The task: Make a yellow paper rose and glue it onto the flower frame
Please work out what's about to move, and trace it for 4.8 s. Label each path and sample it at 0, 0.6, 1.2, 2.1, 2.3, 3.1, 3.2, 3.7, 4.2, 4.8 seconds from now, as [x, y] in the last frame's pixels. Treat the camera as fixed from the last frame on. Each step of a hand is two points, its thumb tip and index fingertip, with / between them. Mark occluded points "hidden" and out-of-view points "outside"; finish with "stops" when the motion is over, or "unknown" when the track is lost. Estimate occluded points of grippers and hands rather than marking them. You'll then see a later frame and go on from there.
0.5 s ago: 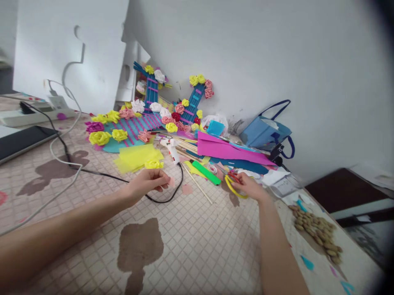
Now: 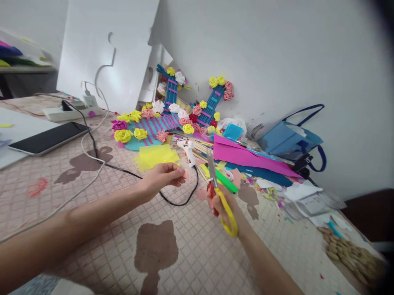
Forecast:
scissors with yellow and red handles: [235, 193] [201, 201] [196, 201] [193, 200] [194, 200] [209, 190] [215, 194] [218, 196] [227, 194] [227, 194]
small pink paper piece: [185, 175] [181, 162] [181, 163] [180, 163] [180, 164] [180, 169] [182, 172] [189, 192] [194, 201] [195, 199]
left hand: [186, 171]/[182, 177] [181, 157]/[177, 164] [183, 160]/[178, 165] [183, 161]/[178, 166] [183, 161]/[178, 165] [183, 165]/[179, 169] [185, 169]/[180, 172] [195, 188]/[189, 193] [199, 202]/[191, 205] [197, 198]/[193, 197]

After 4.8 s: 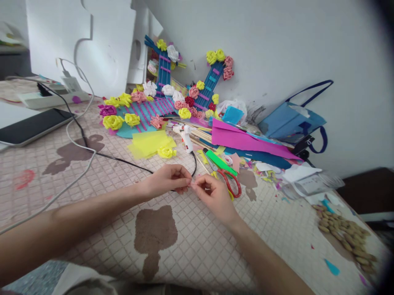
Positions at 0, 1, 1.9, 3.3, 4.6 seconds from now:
left hand: [194, 183]/[190, 182] [187, 186]/[196, 186] [195, 183]/[189, 185] [195, 188]/[190, 182] [198, 186]/[193, 191]

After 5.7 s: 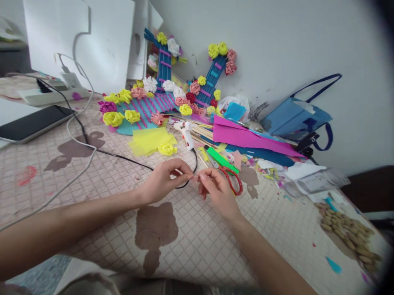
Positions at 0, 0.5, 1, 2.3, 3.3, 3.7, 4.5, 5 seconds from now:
scissors with yellow and red handles: [227, 175] [227, 175] [227, 175] [218, 179] [211, 180] [198, 187] stops
small pink paper piece: [195, 177] [197, 177] [194, 181] [187, 173] [183, 161] [182, 157] stops
left hand: [193, 176]/[192, 179] [189, 180]/[197, 179] [197, 178]/[190, 186] [192, 169]/[184, 176] [186, 157]/[181, 163] [184, 154]/[180, 161] stops
right hand: [202, 175]/[199, 182] [197, 181]/[200, 186] [196, 185]/[197, 190] [217, 178]/[224, 177] [205, 192]/[200, 186] [199, 201]/[192, 198] [199, 199]/[194, 199] [200, 197]/[196, 198]

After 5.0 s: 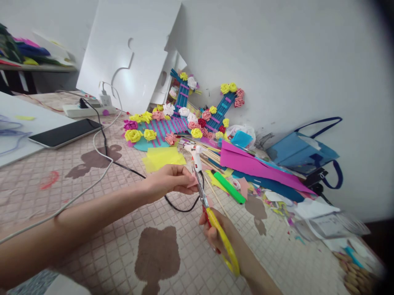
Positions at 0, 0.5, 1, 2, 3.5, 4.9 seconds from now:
scissors with yellow and red handles: [209, 215] [210, 215] [209, 214] [252, 204] [257, 208] [257, 208]
small pink paper piece: [193, 180] [194, 180] [194, 180] [196, 198] [204, 204] [203, 210]
left hand: [199, 179]/[192, 183] [199, 178]/[191, 183] [198, 179]/[191, 183] [202, 194]/[194, 198] [203, 203]/[200, 200] [206, 210]/[200, 210]
right hand: [210, 226]/[203, 226] [207, 224]/[204, 226] [202, 223]/[204, 227] [252, 203]/[255, 205] [208, 205]/[208, 213] [204, 210]/[205, 216]

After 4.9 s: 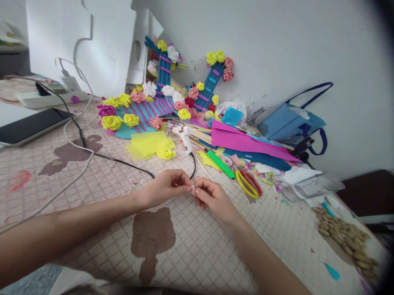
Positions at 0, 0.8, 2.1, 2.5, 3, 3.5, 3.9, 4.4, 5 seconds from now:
small pink paper piece: [193, 189] [191, 189] [193, 190] [194, 187] [192, 189] [192, 187] [189, 186] [191, 183] [190, 180]
left hand: [195, 189]/[190, 189] [196, 189]/[191, 186] [194, 192]/[187, 195] [194, 183]/[192, 193] [196, 194]/[191, 199] [196, 191]/[189, 197] [193, 184]/[187, 190] [194, 180]/[188, 184] [190, 172]/[187, 177]
right hand: [194, 189]/[195, 195] [192, 191]/[194, 194] [194, 189]/[195, 194] [198, 186]/[199, 193] [195, 187]/[196, 195] [195, 186]/[197, 194] [193, 185]/[193, 192] [191, 184]/[192, 190] [195, 179]/[195, 187]

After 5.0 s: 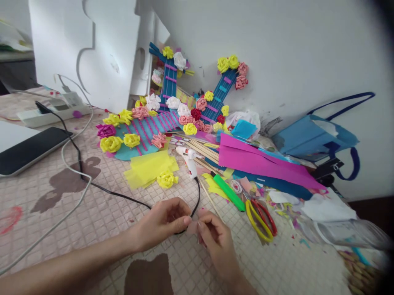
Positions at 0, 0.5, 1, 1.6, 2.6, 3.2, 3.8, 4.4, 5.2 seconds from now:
scissors with yellow and red handles: [258, 216] [257, 215] [255, 214] [265, 218] [231, 229] [236, 228] [234, 228] [231, 227] [234, 226]
small pink paper piece: [193, 227] [188, 218] [207, 216] [210, 220] [211, 229] [210, 233] [207, 235] [209, 237] [209, 232]
left hand: [193, 221]/[190, 220] [193, 215]/[183, 221] [212, 216]/[201, 217] [215, 223]/[203, 224] [213, 235]/[203, 233] [212, 236]/[203, 236] [209, 231]/[201, 231] [214, 240]/[203, 240] [215, 237]/[205, 238]
right hand: [200, 224]/[199, 233] [247, 203]/[247, 206] [253, 212]/[259, 213] [246, 224]/[247, 217] [213, 238]/[220, 229] [216, 235]/[224, 227] stops

